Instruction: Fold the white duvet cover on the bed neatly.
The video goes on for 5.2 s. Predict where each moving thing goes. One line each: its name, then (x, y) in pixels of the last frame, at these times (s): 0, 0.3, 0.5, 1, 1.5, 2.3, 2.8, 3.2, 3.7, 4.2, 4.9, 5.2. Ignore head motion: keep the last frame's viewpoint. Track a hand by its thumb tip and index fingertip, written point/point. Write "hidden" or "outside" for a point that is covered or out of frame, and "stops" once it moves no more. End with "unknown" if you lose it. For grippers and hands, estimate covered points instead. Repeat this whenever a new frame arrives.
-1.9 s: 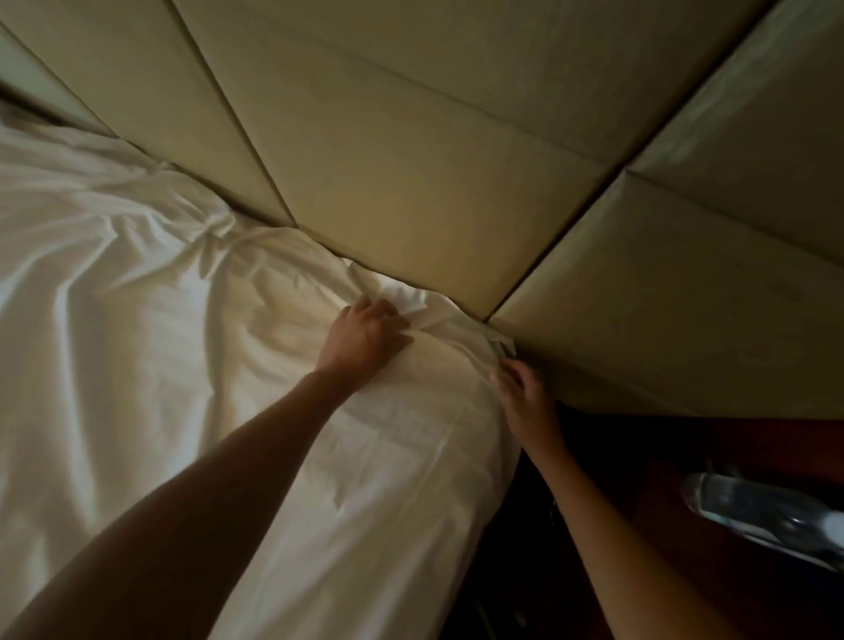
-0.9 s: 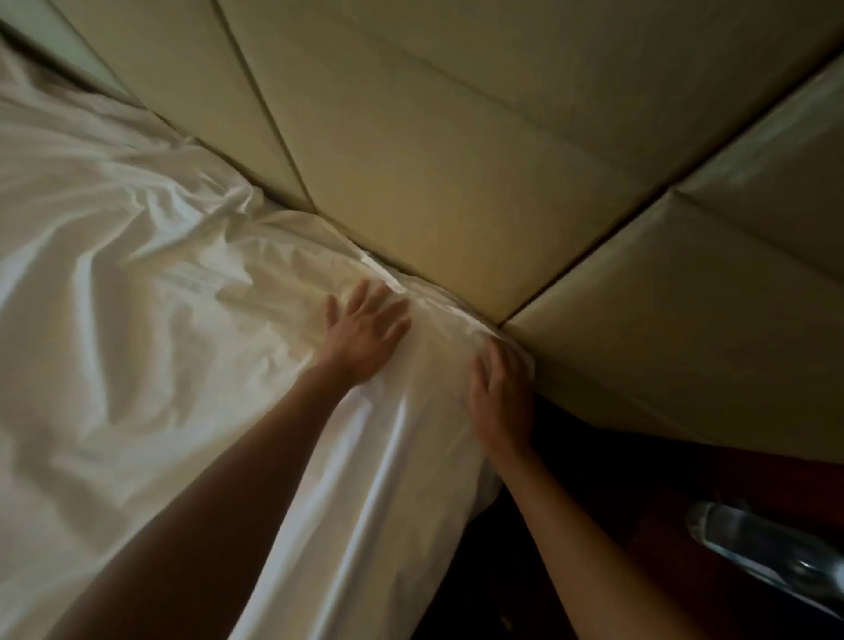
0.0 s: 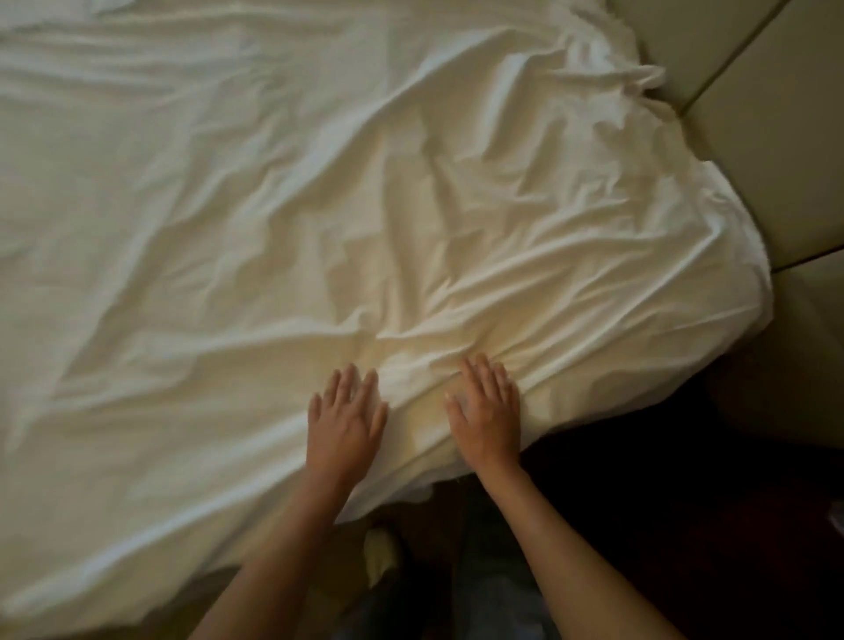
white duvet cover: (343, 224) (343, 224) (343, 224) (343, 224) (343, 224) (176, 514) (169, 614) outside outside outside outside outside
left hand: (383, 401)/(370, 372) (288, 500)/(285, 461) (253, 546)/(250, 507) outside outside/(63, 629) outside outside outside outside outside outside outside
right hand: (446, 397)/(460, 370) (367, 472)/(382, 427) (319, 512)/(332, 465) outside/(180, 596) outside/(119, 602) outside outside outside outside outside outside outside

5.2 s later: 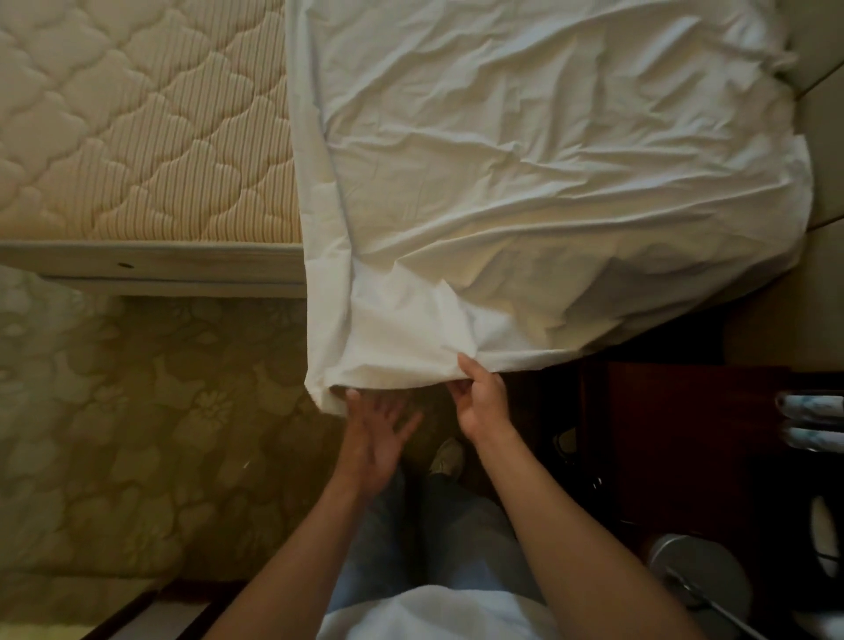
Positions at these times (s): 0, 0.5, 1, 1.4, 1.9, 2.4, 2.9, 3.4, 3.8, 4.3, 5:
white duvet cover: (527, 165) (558, 115) (589, 53) (629, 22) (647, 24) (668, 25) (680, 15) outside outside outside outside
left hand: (365, 376)/(381, 370) (426, 336)/(427, 328) (447, 313)/(458, 309) (513, 286)/(517, 277) (479, 290)/(461, 296) (563, 301)/(548, 303) (565, 263)/(537, 241) (577, 49)/(575, 33) outside outside outside
right hand: (453, 357)/(460, 347) (504, 335)/(489, 334) (536, 307)/(545, 303) (609, 282)/(577, 280) (654, 301)/(651, 309) (622, 318)/(618, 310) (688, 266)/(662, 262) (739, 89)/(763, 87) outside outside outside

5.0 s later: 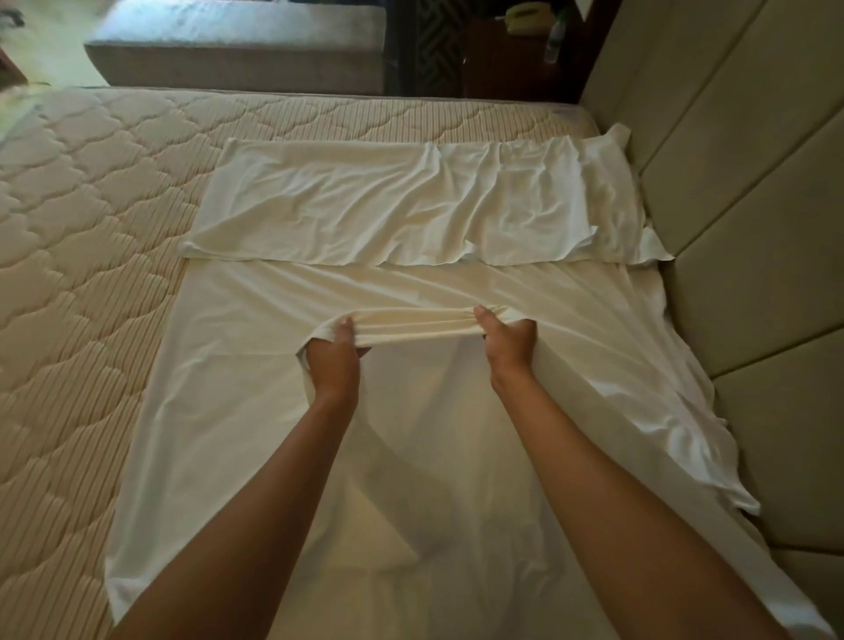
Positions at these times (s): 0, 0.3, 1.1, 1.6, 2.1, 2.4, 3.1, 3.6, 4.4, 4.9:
white duvet cover: (415, 363) (410, 339) (426, 313) (437, 346) (437, 346) (474, 418) (513, 427) (542, 434) (582, 464) (588, 476)
left hand: (344, 319)/(351, 316) (363, 320)/(371, 322) (394, 305)/(398, 312) (459, 391)/(460, 407) (507, 528)/(502, 539) (497, 523)/(499, 528) (575, 584)/(567, 561) (615, 590)/(618, 603) (619, 639)/(607, 629) outside
right hand: (474, 309)/(482, 315) (471, 320)/(472, 322) (458, 308)/(460, 305) (500, 389)/(496, 378) (551, 554)/(551, 547) (599, 593)/(611, 590) (613, 545)/(609, 553) (771, 591)/(760, 585) outside outside

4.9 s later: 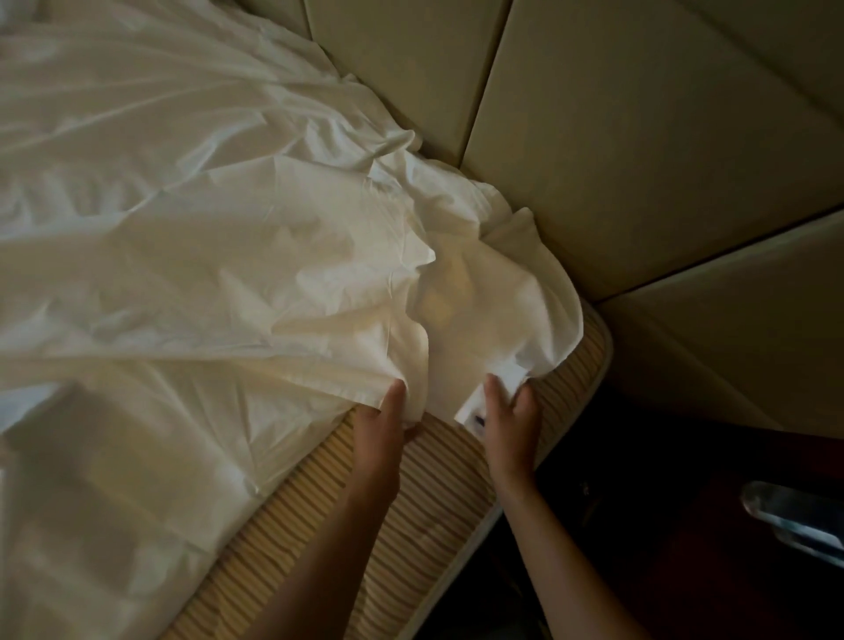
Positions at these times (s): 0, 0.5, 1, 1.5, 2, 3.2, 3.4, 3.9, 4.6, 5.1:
white duvet cover: (224, 264) (184, 259) (135, 282) (52, 235) (78, 250) (73, 215) (78, 201) (74, 168) (88, 193) (96, 207)
left hand: (395, 383)/(405, 384) (395, 374)/(413, 410) (295, 334)/(352, 333) (252, 263)/(279, 270) (328, 281)/(291, 240) (242, 141)/(247, 193) (192, 109)/(228, 158) (151, 106)/(147, 162) (191, 178)/(201, 191) (98, 179)/(114, 174)
right hand: (492, 377)/(495, 371) (408, 326)/(392, 331) (369, 305)/(359, 292) (357, 188)/(358, 168) (417, 213)/(418, 200) (271, 151)/(305, 194) (241, 63)/(278, 101) outside (164, 30)/(172, 45) (191, 95)/(220, 112)

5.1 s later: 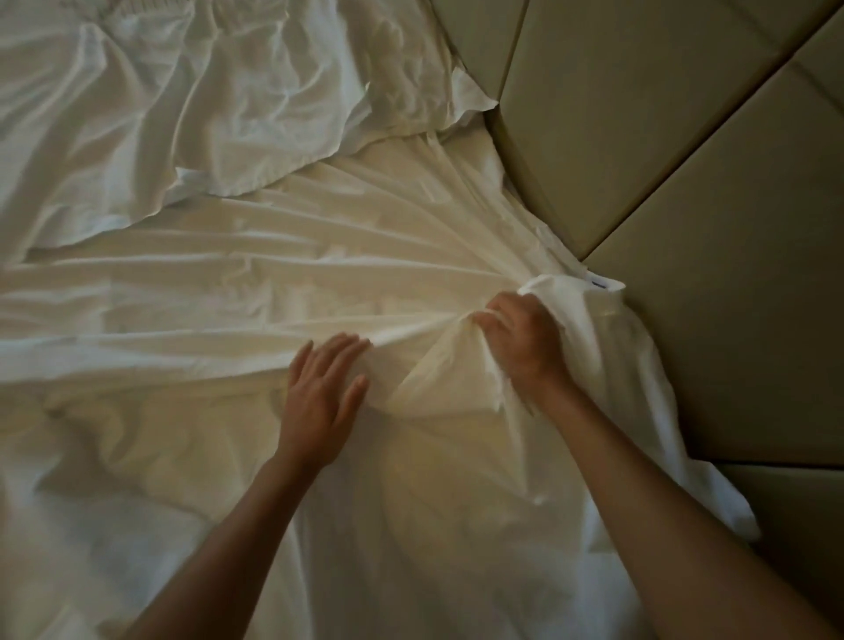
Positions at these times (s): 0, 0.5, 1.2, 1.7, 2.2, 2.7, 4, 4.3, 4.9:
white duvet cover: (316, 330) (318, 305) (321, 307) (308, 313) (317, 308) (316, 299) (310, 249) (308, 239) (295, 241)
left hand: (363, 367)/(366, 342) (401, 352)/(388, 327) (340, 340)/(334, 341) (329, 333)/(332, 331) (334, 326)/(330, 309) (327, 296)/(325, 309) (266, 223)/(267, 236) (264, 220)/(269, 236) (256, 218)/(261, 239)
right hand: (478, 308)/(491, 326) (491, 254)/(509, 264) (507, 262)/(508, 248) (410, 297)/(421, 298) (418, 283)/(424, 290) (420, 245)/(426, 248) (441, 199)/(485, 219) (422, 124)/(459, 131) (318, 177)/(325, 170)

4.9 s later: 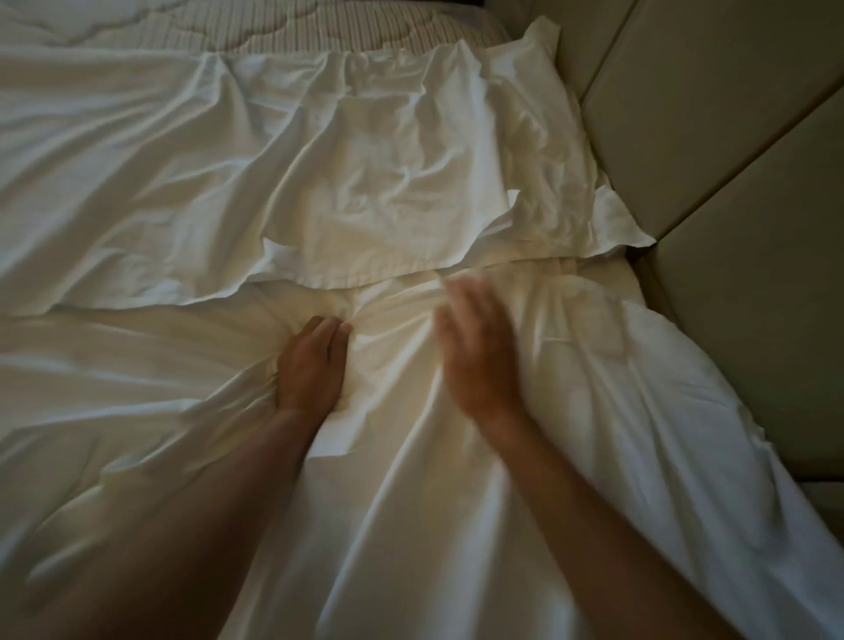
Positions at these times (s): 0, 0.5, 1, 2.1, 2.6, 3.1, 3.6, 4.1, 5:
white duvet cover: (376, 356) (328, 405) (89, 594) outside outside outside outside outside outside
left hand: (339, 324)/(336, 350) (341, 386)/(334, 347) outside unknown
right hand: (441, 309)/(444, 292) (411, 375)/(418, 341) outside/(231, 577) unknown

